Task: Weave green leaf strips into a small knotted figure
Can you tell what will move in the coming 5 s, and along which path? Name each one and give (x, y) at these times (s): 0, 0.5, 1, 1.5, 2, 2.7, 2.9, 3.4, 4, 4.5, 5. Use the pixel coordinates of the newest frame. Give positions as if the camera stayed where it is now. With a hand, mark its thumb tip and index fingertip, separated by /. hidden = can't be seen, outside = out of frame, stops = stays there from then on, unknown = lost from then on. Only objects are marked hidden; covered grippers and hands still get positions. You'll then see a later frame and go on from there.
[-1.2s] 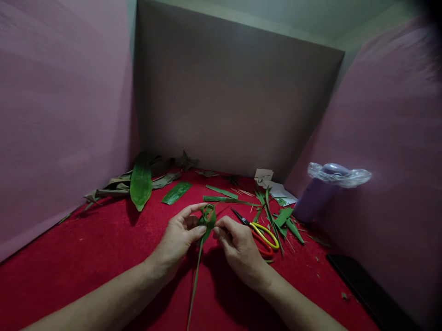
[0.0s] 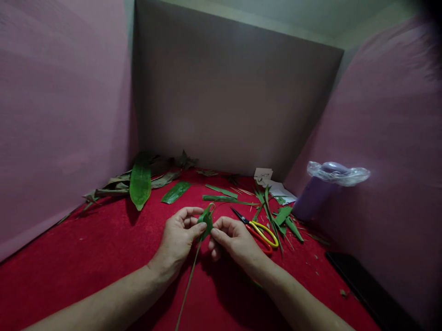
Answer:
partly woven green leaf figure: (206, 222) (211, 219) (208, 220) (210, 221) (207, 226) (206, 228) stops
left hand: (210, 222)/(203, 211) (215, 224)/(204, 212) (216, 228)/(210, 230) (213, 224)/(212, 229) (208, 222)/(207, 224) (209, 221)/(205, 223) (208, 222)/(205, 224) (208, 227)/(205, 220) stops
right hand: (209, 227)/(214, 233) (212, 223)/(217, 230) (211, 225)/(216, 231) (211, 227)/(218, 233) (209, 228)/(216, 234) (210, 227)/(216, 235) (210, 229)/(214, 235) (208, 232)/(213, 238) (208, 230)/(213, 238) (208, 229)/(213, 238) (206, 233)/(211, 242)

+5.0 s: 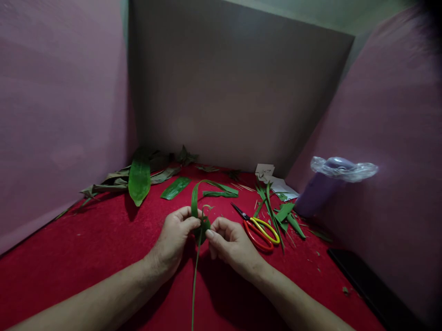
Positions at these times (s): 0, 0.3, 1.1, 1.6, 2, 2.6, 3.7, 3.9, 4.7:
left hand: (204, 221)/(204, 216) (211, 220)/(210, 213) (213, 226)/(209, 229) (216, 227)/(217, 221) (214, 226)/(208, 221) (211, 224)/(207, 218) (211, 226)/(207, 226) stops
right hand: (205, 230)/(210, 239) (210, 222)/(216, 232) (209, 225)/(215, 231) (206, 228)/(212, 236) (206, 229)/(213, 237) (207, 232)/(214, 238) (204, 237)/(212, 243) (204, 234)/(212, 241) (203, 239)/(209, 246)

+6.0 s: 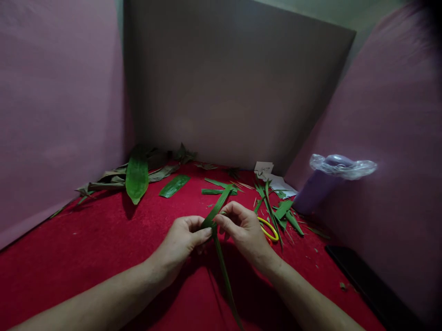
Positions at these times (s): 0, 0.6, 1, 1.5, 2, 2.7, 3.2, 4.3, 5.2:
partly woven green leaf figure: (211, 225) (204, 217) (203, 221) (206, 221) (204, 219) (206, 219) (204, 219) (215, 223) (208, 217)
left hand: (217, 228)/(212, 236) (210, 219)/(208, 225) (211, 221)/(208, 228) (209, 213)/(211, 222) (212, 223)/(207, 225) (214, 223)/(209, 225) (213, 223)/(208, 227) (221, 228)/(214, 236) (214, 219)/(212, 222)
right hand: (216, 216)/(220, 221) (207, 225)/(214, 226) (203, 235)/(213, 236) (209, 222)/(213, 233) (204, 225)/(209, 238) (205, 229)/(211, 241) (207, 231)/(212, 242) (224, 211)/(221, 208) (227, 211)/(230, 218)

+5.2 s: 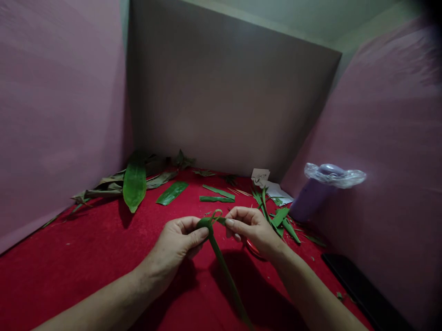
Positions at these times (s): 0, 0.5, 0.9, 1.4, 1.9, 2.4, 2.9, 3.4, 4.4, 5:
partly woven green leaf figure: (207, 226) (212, 232) (217, 245) (217, 239) (220, 255) (216, 244) (212, 226) (226, 225) (224, 218) (224, 221)
left hand: (213, 229)/(210, 232) (220, 238)/(213, 245) (223, 251)/(216, 258) (219, 248)/(213, 251) (221, 265)/(214, 261) (218, 255)/(212, 251) (215, 236)/(209, 236) (229, 233)/(221, 231) (227, 225)/(220, 226) (229, 226)/(221, 227)
right hand: (226, 220)/(229, 227) (230, 213)/(225, 226) (229, 235)/(230, 236) (233, 227)/(229, 231) (228, 229)/(224, 235) (229, 224)/(225, 227) (229, 219)/(223, 209) (239, 219)/(232, 217) (244, 208)/(245, 218) (236, 216)/(233, 217)

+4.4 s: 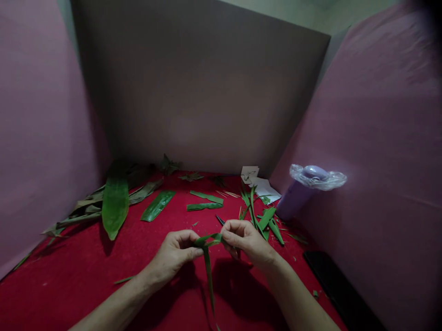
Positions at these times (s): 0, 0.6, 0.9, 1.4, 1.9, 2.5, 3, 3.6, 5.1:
partly woven green leaf figure: (204, 243) (205, 246) (204, 247) (205, 244) (198, 239) (201, 242) (198, 248) (200, 255) (201, 254)
left hand: (207, 251)/(201, 250) (209, 252)/(203, 252) (208, 252)/(202, 251) (207, 254)/(200, 253) (201, 248)/(196, 247) (203, 253)/(200, 252) (203, 252)/(198, 256) (206, 262)/(200, 263) (208, 264)/(202, 263)
right hand: (223, 233)/(226, 240) (215, 242)/(214, 240) (212, 243)/(211, 242) (222, 232)/(221, 228) (220, 234)/(220, 231) (214, 240)/(205, 229) (209, 231)/(206, 233) (221, 241)/(211, 249) (206, 249)/(202, 243)

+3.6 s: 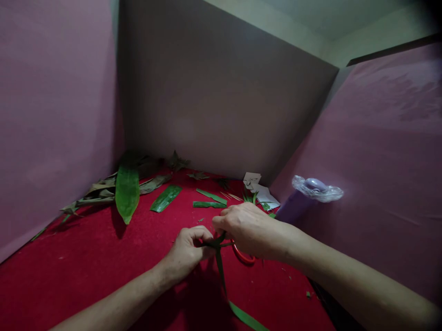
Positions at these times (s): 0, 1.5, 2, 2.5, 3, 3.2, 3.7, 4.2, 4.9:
right hand: (234, 233)/(227, 238) (223, 237)/(218, 232) (225, 240)/(220, 226) (219, 239)/(222, 230) (219, 235)/(217, 225) (219, 232)/(218, 222) (228, 240)/(220, 236) (216, 242)/(214, 240) (222, 236)/(218, 240)

